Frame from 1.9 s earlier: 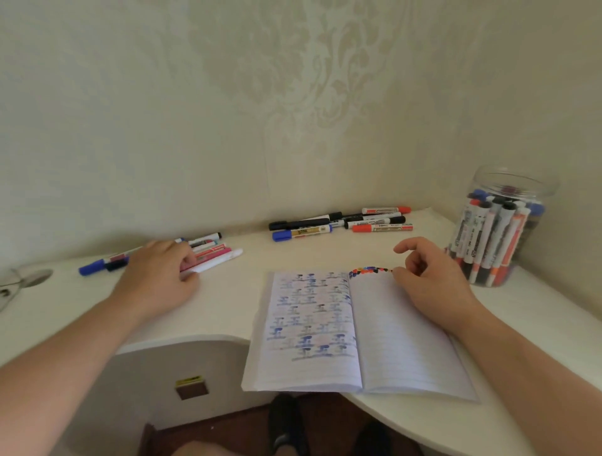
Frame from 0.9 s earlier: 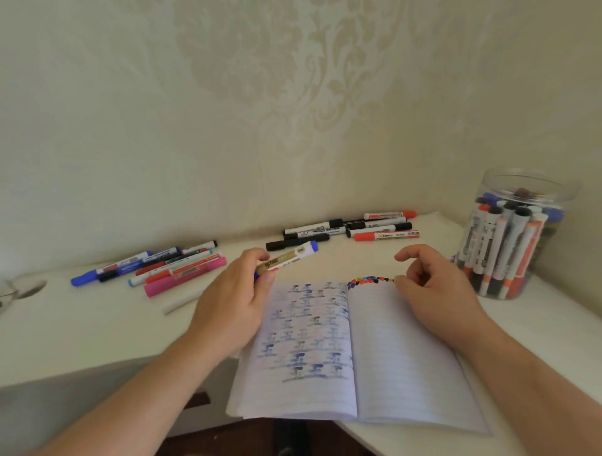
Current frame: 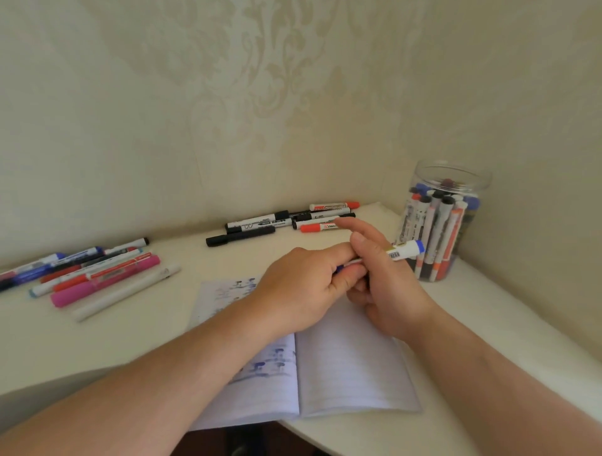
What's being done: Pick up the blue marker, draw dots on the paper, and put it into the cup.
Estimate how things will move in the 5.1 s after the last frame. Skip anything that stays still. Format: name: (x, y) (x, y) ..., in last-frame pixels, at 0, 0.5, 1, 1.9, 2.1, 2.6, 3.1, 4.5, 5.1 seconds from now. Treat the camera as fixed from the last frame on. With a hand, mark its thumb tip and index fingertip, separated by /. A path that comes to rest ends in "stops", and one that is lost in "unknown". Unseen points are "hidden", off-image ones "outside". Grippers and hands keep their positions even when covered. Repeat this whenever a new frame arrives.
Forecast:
blue marker with white and gold barrel: (384, 256) (381, 253) (362, 251) (356, 256) (359, 255) (357, 255) (359, 246) (320, 251) (486, 148)
left hand: (359, 264)/(368, 259) (327, 298)/(314, 272) (331, 294)/(315, 272) (331, 294)/(314, 272) (331, 294)/(314, 272) (332, 294)/(313, 271) (296, 262)/(289, 254) (297, 255)/(303, 246) (321, 269)/(316, 235)
right hand: (352, 235)/(337, 224) (342, 250)/(362, 253) (338, 261)/(348, 260) (337, 264)/(352, 266) (337, 264)/(353, 266) (337, 265)/(354, 268) (338, 247)/(348, 245) (331, 250)/(332, 246) (498, 138)/(501, 137)

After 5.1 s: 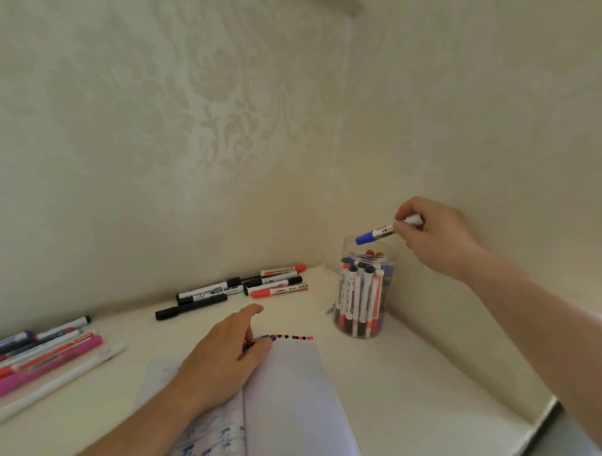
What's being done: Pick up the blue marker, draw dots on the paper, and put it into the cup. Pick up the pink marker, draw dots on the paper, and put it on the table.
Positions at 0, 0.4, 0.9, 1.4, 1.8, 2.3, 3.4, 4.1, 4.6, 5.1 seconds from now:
blue marker with white and gold barrel: (388, 230) (368, 246) hidden hidden hidden hidden hidden hidden hidden hidden
thin white marker with pink tip: (332, 310) (332, 310) (332, 310) (314, 307) (299, 305) (282, 302) (291, 321) (286, 334) (314, 318) (308, 322)
left hand: (268, 335)/(264, 302) (268, 333)/(265, 301) (266, 327)/(263, 298) (236, 332)/(246, 296) (236, 335)/(247, 298) (259, 324)/(262, 310) (277, 353)/(267, 323) (269, 339)/(267, 335) (267, 356)/(277, 351) (268, 353)/(284, 344)
right hand: (396, 222)/(397, 222) (367, 225)/(373, 232) (358, 243)/(356, 248) (313, 287)/(298, 285) (322, 299)/(321, 298) (290, 291)/(289, 295) (265, 337)/(263, 333) (270, 327)/(279, 331) (293, 324)/(301, 320) (294, 330)/(301, 334)

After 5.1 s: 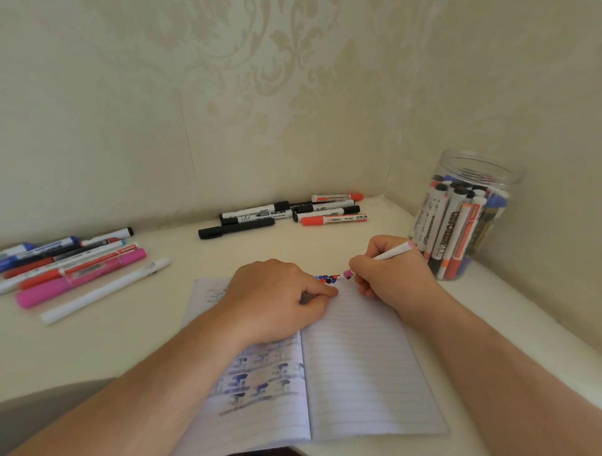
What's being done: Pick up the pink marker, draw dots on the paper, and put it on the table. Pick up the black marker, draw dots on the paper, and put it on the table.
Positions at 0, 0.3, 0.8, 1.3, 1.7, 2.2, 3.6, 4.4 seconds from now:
thin white marker with pink tip: (380, 258) (378, 259) (376, 259) (380, 258) (345, 255) (342, 260) (77, 248) (81, 275)
all-black marker: (236, 228) (236, 228) (236, 228) (236, 228) (236, 228) (236, 228) (236, 228) (281, 202)
left hand: (327, 288)/(345, 281) (327, 288)/(344, 281) (327, 288)/(344, 282) (321, 285)/(336, 271) (303, 262)/(305, 255) (302, 263)/(307, 259) (87, 247)/(90, 239) (255, 214)/(258, 201)
right hand: (356, 266)/(367, 271) (357, 268)/(368, 269) (354, 267)/(368, 271) (355, 266)/(371, 268) (372, 249)/(350, 247) (346, 257)/(351, 260) (329, 275)/(328, 279) (326, 259)/(331, 253)

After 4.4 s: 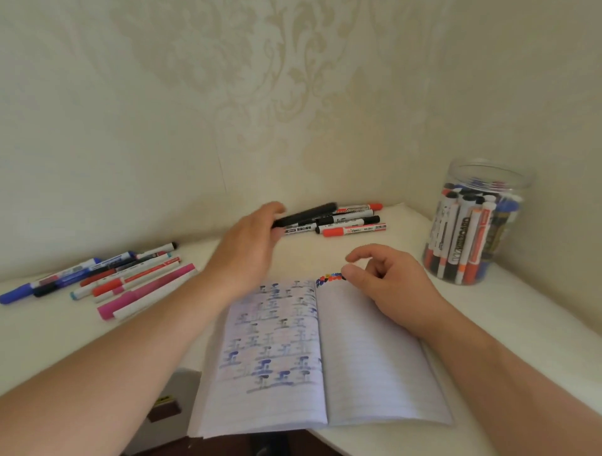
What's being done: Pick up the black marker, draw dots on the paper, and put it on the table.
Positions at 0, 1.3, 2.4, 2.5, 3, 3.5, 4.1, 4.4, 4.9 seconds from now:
all-black marker: (301, 216) (392, 264) (391, 265) (390, 266) (380, 256) (354, 267) (348, 269) (324, 275) (135, 274)
left hand: (278, 228)/(281, 216) (347, 296)/(364, 287) (348, 296)/(363, 287) (348, 295)/(363, 288) (310, 267)/(318, 251) (322, 274)/(326, 263) (322, 276)/(327, 266) (326, 271)/(331, 263) (121, 282)/(120, 274)
right hand: (342, 266)/(347, 260) (369, 274)/(379, 277) (369, 274)/(379, 277) (369, 272)/(379, 276) (379, 250)/(368, 252) (371, 256)/(363, 261) (362, 258)/(358, 272) (354, 261)/(359, 252) (340, 292)/(343, 300)

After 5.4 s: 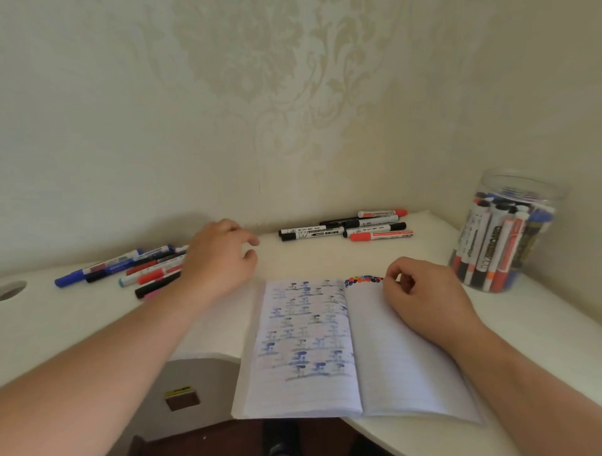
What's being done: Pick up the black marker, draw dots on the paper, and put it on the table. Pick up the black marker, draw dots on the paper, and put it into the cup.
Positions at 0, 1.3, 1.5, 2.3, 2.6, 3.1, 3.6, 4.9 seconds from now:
white marker with black cap and W logo: (313, 233) (421, 265) (416, 262) (429, 262) (428, 263) (428, 264) (426, 264) (388, 267)
left hand: (248, 253)/(255, 246) (388, 277)/(392, 276) (389, 273)/(386, 258) (380, 301)/(394, 284) (379, 301)/(393, 285) (379, 301)/(391, 287) (379, 300)/(392, 285) (355, 280)/(352, 261)
right hand: (389, 281)/(389, 286) (397, 255)/(385, 248) (407, 247)/(394, 241) (397, 270)/(411, 274) (394, 272)/(409, 274) (397, 273)/(409, 275) (395, 275)/(409, 278) (390, 268)/(389, 263)

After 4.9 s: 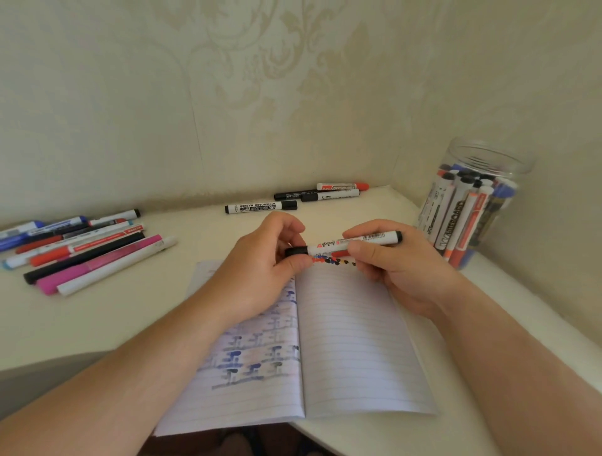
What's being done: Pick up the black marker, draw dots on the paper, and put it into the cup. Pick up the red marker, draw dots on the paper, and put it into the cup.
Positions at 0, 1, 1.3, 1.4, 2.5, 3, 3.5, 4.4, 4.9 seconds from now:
white marker with black cap and W logo: (344, 245) (327, 234) (546, 73) (572, 50) (516, 112) (513, 140) (514, 163) (518, 228) (496, 212)
clear plastic cup of markers: (470, 206) (470, 206) (470, 206) (470, 206) (470, 206) (472, 207) (465, 212) (407, 230) (416, 245)
left hand: (307, 259)/(304, 238) (292, 216)/(284, 229) (332, 293)/(307, 255) (336, 295)/(311, 257) (340, 292)/(316, 255) (341, 294)/(325, 258) (417, 294)/(398, 198) (441, 272)/(402, 190) (438, 276)/(398, 197)
right hand: (345, 246)/(344, 240) (336, 236)/(339, 231) (587, 49)/(565, 47) (594, 27)/(576, 32) (517, 82)/(530, 53) (463, 159)/(520, 90) (458, 269)/(495, 121) (539, 240)/(541, 235) (568, 239)/(543, 239)

